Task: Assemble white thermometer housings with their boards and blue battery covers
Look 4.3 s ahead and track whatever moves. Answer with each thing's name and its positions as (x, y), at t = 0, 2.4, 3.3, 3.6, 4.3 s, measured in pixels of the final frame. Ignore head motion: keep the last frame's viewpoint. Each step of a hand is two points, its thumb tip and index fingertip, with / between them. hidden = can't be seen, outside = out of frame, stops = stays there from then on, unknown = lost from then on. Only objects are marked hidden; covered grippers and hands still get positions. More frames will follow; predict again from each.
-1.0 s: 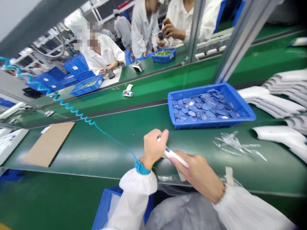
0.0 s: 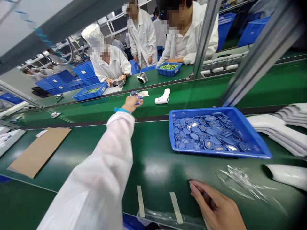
white thermometer body with board: (138, 97) (168, 217) (163, 213) (166, 213) (157, 222)
white housing half shell: (290, 176) hidden (185, 210) (183, 205) (172, 200)
left hand: (142, 92)/(142, 94) (173, 182)/(179, 183) (177, 206)/(176, 183) (178, 207)/(177, 186) (186, 210)/(180, 200)

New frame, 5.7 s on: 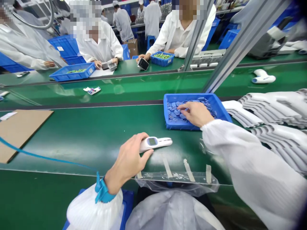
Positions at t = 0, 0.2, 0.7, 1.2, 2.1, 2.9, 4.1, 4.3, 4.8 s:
white thermometer body with board: (155, 142) (157, 143) (161, 144) (169, 142) (169, 156) (159, 158) (147, 93) (145, 83) (145, 83)
white thermometer body with board: (92, 90) (92, 90) (92, 90) (92, 90) (92, 90) (92, 90) (150, 95) (155, 95) (218, 151)
blue battery cover: hidden (176, 109) (169, 127) (178, 136) (183, 160) hidden hidden hidden hidden
left hand: (152, 150)/(151, 141) (151, 148)/(150, 143) (165, 137)/(164, 141) (171, 145)/(172, 138) (157, 137)/(152, 151) (148, 128)/(148, 143) unknown
right hand: (178, 111)/(177, 112) (172, 110)/(176, 113) (176, 129)/(171, 125) (178, 138)/(172, 129) (176, 160)/(172, 159) (155, 161)/(159, 164) (200, 145)/(211, 131) (204, 143)/(214, 128) (194, 153)/(185, 149)

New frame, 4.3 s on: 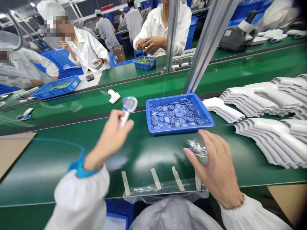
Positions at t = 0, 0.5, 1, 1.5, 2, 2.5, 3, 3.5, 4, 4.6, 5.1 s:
white thermometer body with board: (128, 109) (147, 204) (148, 182) (138, 175) (146, 181) (128, 187) (133, 187) (107, 208) (115, 205) (123, 202) (123, 206)
white housing half shell: hidden hidden hidden (268, 130) (228, 145) (189, 160) (163, 172) (152, 175) (153, 172) (155, 169) (157, 170)
left hand: (133, 123)/(128, 119) (165, 170)/(161, 158) (158, 161)/(160, 160) (145, 158)/(144, 155) (151, 161)/(152, 159) (151, 154)/(161, 160) (164, 175)/(162, 161) (165, 177)/(160, 168) (163, 178)/(163, 170) (163, 169)/(164, 159) (167, 172)/(163, 160)
right hand: (184, 151)/(193, 133) (173, 166)/(165, 161) (187, 152)/(190, 158) (221, 130)/(217, 132) unknown

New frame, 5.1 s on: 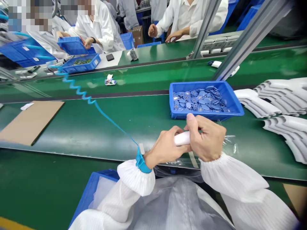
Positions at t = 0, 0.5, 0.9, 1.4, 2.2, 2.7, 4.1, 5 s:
white thermometer body with board: (183, 138) (172, 132) (162, 126) (167, 119) (179, 120) (181, 121) (166, 139) (134, 115)
blue battery cover: hidden hidden (176, 101) (178, 115) (188, 119) (188, 120) hidden (153, 112)
left hand: (190, 145)/(185, 136) (173, 139)/(165, 136) (159, 133)/(158, 128) (171, 126)/(167, 123) (183, 124)/(177, 127) (184, 127)/(181, 129) (148, 118)/(156, 133) (133, 108)/(130, 111)
right hand: (188, 117)/(187, 133) (184, 102)/(185, 114) (167, 99)/(175, 100) (179, 111)/(174, 113) (192, 120)/(184, 115) (187, 123)/(181, 115) (165, 143)/(166, 153) (178, 102)/(174, 98)

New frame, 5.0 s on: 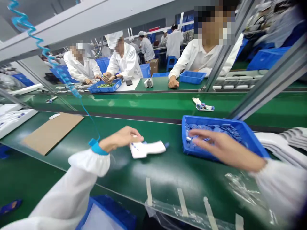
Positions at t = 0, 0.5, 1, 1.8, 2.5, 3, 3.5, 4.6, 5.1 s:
white thermometer body with board: (148, 149) (220, 117) stops
white thermometer body with board: (203, 105) (182, 116) (160, 127) (175, 145) (195, 169) (226, 197) (213, 192) (199, 192) (180, 194)
white housing half shell: hidden hidden hidden hidden outside (300, 210) (248, 203) (190, 188) (186, 192)
left hand: (147, 138)/(143, 140) (143, 125)/(140, 121) (156, 141)/(153, 138) unknown

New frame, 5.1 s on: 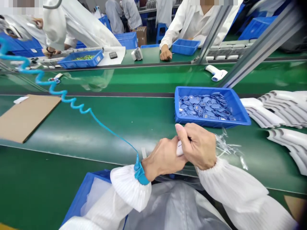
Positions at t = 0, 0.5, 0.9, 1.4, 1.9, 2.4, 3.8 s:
white thermometer body with board: (180, 148) (183, 144) (167, 135) (165, 131) (176, 144) (178, 142) (180, 142)
blue battery cover: hidden hidden hidden (180, 106) (185, 118) (192, 127) (204, 159)
left hand: (187, 153)/(184, 146) (189, 150)/(183, 142) (167, 142)/(162, 136) (170, 134)/(166, 131) (181, 125)/(182, 133) (187, 134)/(185, 133) (178, 130)/(175, 135)
right hand: (176, 127)/(184, 143) (187, 124)/(184, 138) (191, 103)/(188, 105) (181, 111)/(179, 110) (187, 120)/(184, 117) (196, 131)/(187, 120) (188, 141)/(187, 157)

